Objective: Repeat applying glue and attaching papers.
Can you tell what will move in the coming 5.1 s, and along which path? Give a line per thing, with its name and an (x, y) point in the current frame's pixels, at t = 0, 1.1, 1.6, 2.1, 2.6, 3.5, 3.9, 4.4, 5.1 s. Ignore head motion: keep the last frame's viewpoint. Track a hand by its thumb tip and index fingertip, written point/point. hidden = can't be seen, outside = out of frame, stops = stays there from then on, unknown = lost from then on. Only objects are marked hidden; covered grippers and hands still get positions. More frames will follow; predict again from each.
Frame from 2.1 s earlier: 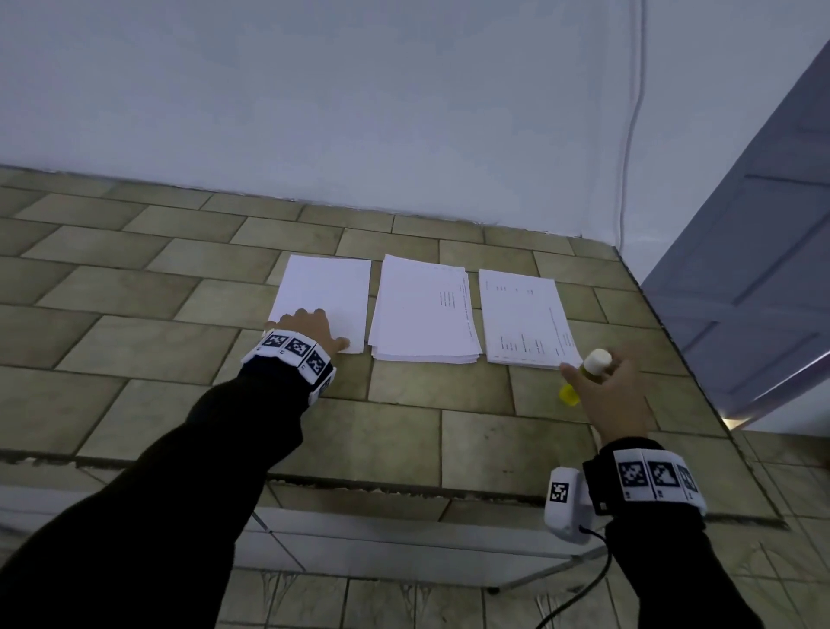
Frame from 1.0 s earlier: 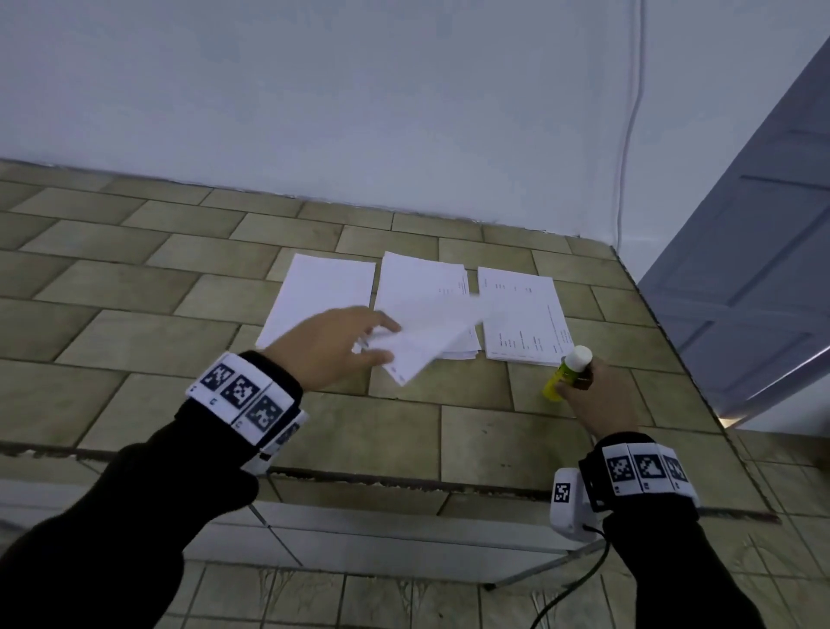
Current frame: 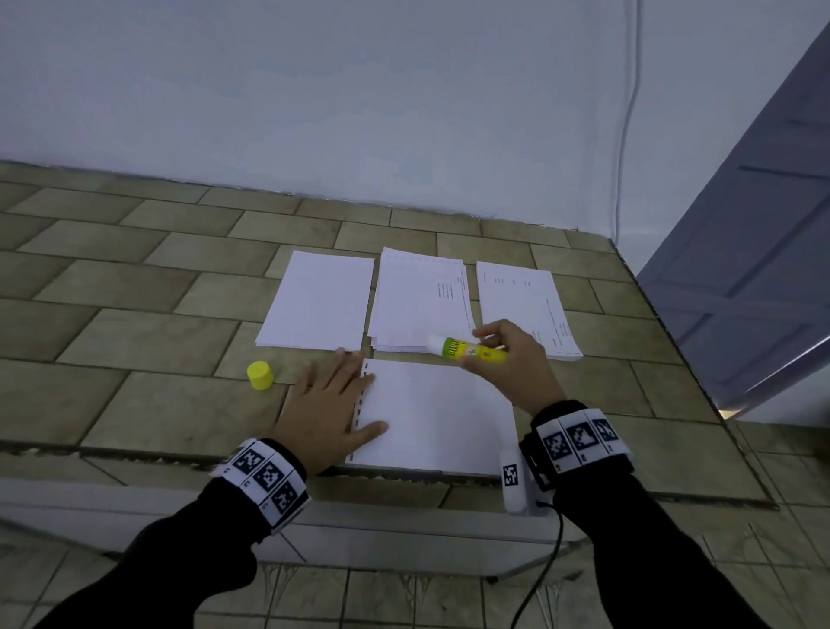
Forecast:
yellow glue stick: (468, 350) (422, 341) (514, 354) (382, 367) (481, 376) (373, 419) (484, 422) (503, 412) (384, 390)
left hand: (386, 420)/(371, 376) (385, 420)/(366, 364) (385, 424)/(366, 364) (391, 430)/(366, 362) (390, 432)/(366, 364) (361, 404)/(364, 376) stops
right hand: (462, 358)/(474, 336) (414, 354)/(426, 346) (504, 361)/(515, 356) (372, 381)/(384, 375) (472, 381)/(484, 390) (365, 433)/(372, 426) (472, 434)/(477, 426) (484, 424)/(488, 414) (377, 406)/(386, 402)

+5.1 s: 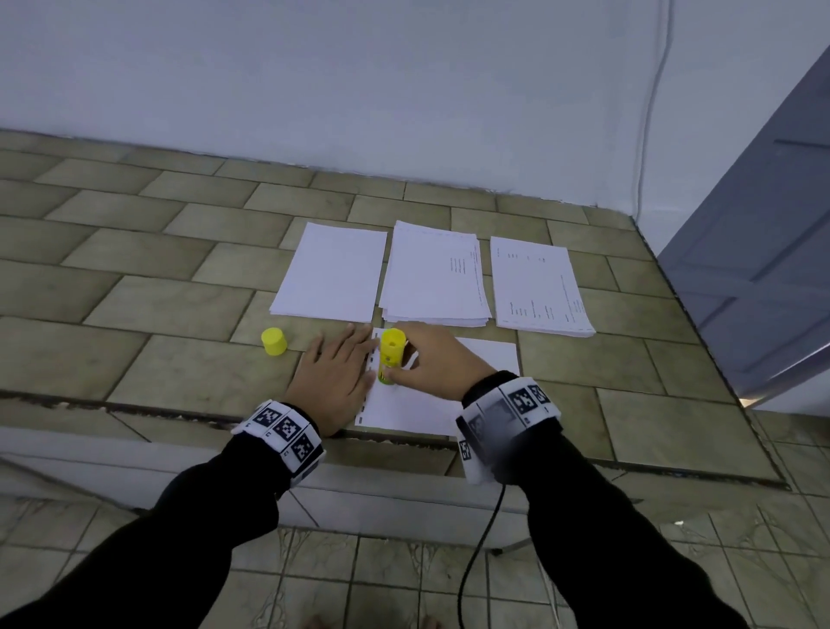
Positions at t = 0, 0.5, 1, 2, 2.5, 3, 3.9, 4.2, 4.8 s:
yellow glue stick: (392, 354) (420, 317) (452, 378) (517, 387) (514, 324) (542, 347) (598, 324) stops
printed paper sheet: (538, 285) (538, 285) (538, 285) (538, 285) (538, 285) (538, 285) (538, 285) (538, 285) (527, 271)
left hand: (370, 367)/(372, 344) (380, 369)/(375, 336) (397, 392)/(373, 332) (398, 392)/(374, 333) (398, 392)/(375, 331) (397, 393)/(373, 331) (392, 382)/(370, 335) (387, 376)/(372, 333) (375, 367)/(374, 324)
right hand: (385, 369)/(393, 366) (409, 331)/(422, 327) (440, 393)/(447, 389) (505, 404)/(502, 388) (505, 338)/(510, 330) (541, 355)/(544, 332) (561, 353)/(577, 375) (513, 309)/(525, 304) (520, 297)/(536, 290)

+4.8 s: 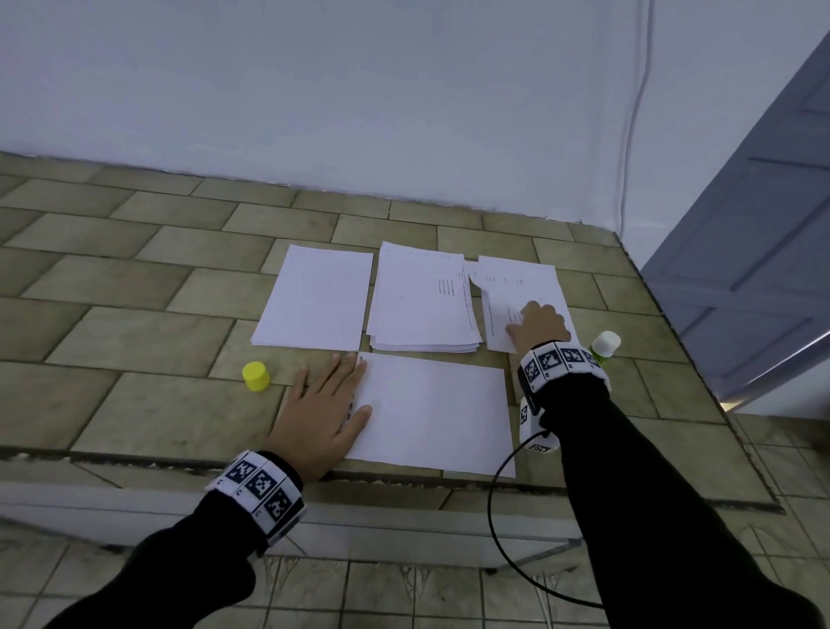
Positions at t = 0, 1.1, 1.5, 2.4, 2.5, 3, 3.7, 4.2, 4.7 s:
printed paper sheet: (519, 296) (431, 378) (432, 401) (430, 410) stops
left hand: (365, 405)/(363, 356) (361, 385)/(372, 365) (366, 399)/(374, 386) (361, 409)/(367, 392) (361, 411)/(367, 392) (361, 415)/(365, 394) (358, 421)/(362, 394) (375, 404)/(365, 377) (375, 407)/(365, 379)
right hand: (512, 323)/(528, 315) (496, 419)/(488, 375) (499, 416)/(496, 400) (492, 430)/(490, 400) (492, 431)/(491, 401) (492, 430)/(491, 400) (492, 432)/(487, 401) (455, 410)/(459, 377) (443, 399)/(456, 363)

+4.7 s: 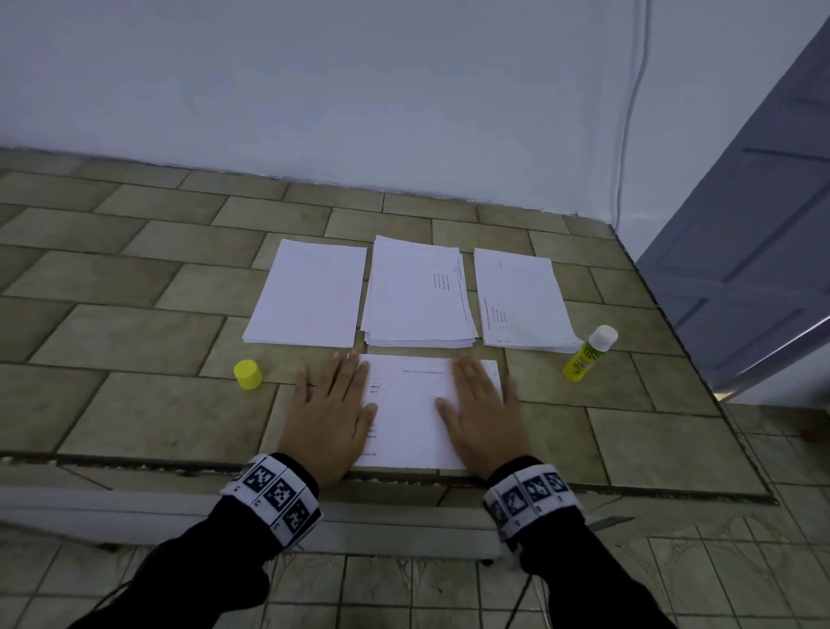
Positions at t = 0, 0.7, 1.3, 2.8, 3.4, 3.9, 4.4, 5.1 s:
printed paper sheet: (416, 411) (416, 411) (416, 411) (416, 411) (436, 418) (452, 271) (421, 272) (415, 294)
left hand: (371, 404)/(361, 375) (373, 400)/(360, 376) (370, 403)/(365, 372) (396, 424)/(361, 360) stops
right hand: (439, 395)/(452, 358) (392, 410)/(404, 368) (374, 390)/(380, 357) (485, 383)/(488, 374) (495, 353)/(489, 357) (500, 291)/(500, 284) (472, 280)/(471, 264) (460, 321)/(459, 310)

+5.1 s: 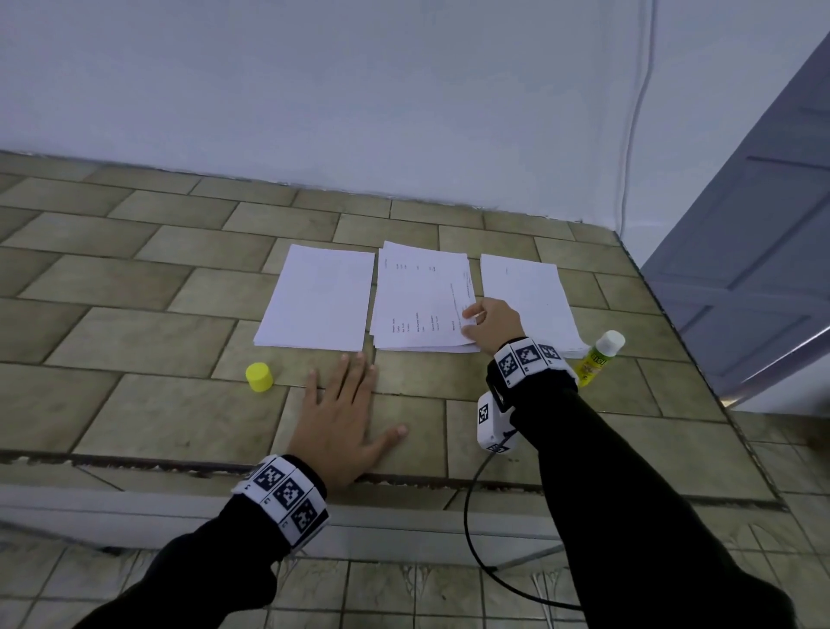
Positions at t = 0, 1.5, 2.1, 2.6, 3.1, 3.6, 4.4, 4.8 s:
yellow glue stick: (598, 358) (590, 355) (584, 357) (561, 362) (494, 356) (396, 334) (514, 350) (414, 371)
blank white paper sheet: (318, 296) (321, 291) (339, 245) (443, 415) (439, 420) (430, 423) stops
left hand: (405, 422)/(373, 365) (356, 336)/(331, 315) (347, 250)/(327, 238) (407, 460)/(429, 419) (398, 427)/(382, 368) (394, 420)/(365, 366) (393, 423)/(359, 371) (400, 430)/(364, 364)
right hand: (468, 325)/(467, 315) (575, 353)/(601, 347) (575, 366)/(595, 348) (552, 370)/(571, 347) (490, 359)/(498, 336) (388, 346)/(403, 336) (504, 359)/(517, 353) (406, 382)/(420, 378)

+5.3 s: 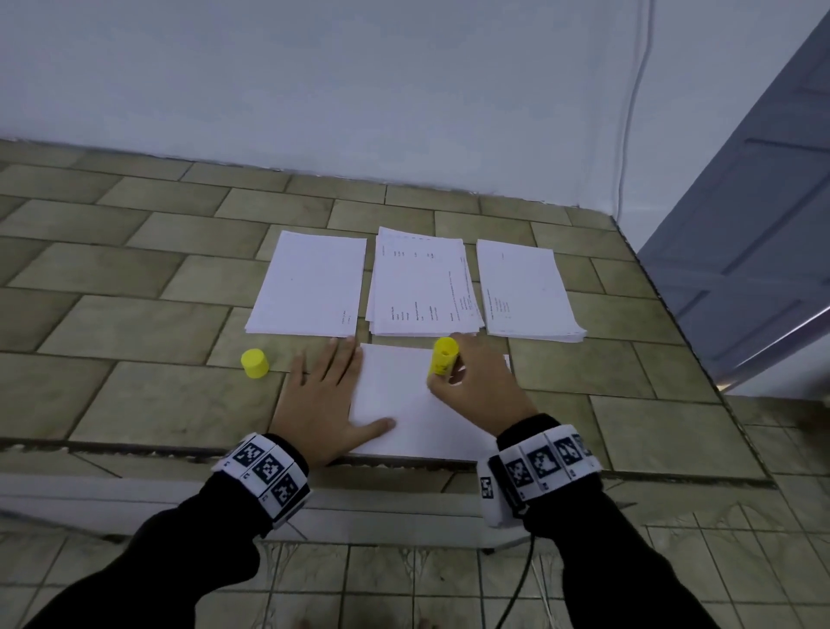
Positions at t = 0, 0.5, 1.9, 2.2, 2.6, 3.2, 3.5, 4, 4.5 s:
yellow glue stick: (442, 362) (472, 373) (399, 404) (372, 400) (384, 336) (436, 409) (440, 389) (457, 345) (506, 407)
left hand: (394, 416)/(358, 350) (363, 386)/(358, 352) (366, 387)/(361, 349) (362, 388)/(360, 352) (360, 385)/(360, 355) (394, 411)/(359, 349) stops
right hand: (430, 367)/(444, 372) (463, 386)/(473, 385) (388, 418)/(390, 396) (366, 413)/(365, 392) (384, 352)/(388, 338) (427, 425)/(423, 405) (431, 409)/(431, 398) (448, 357)/(450, 344) (495, 424)/(485, 400)

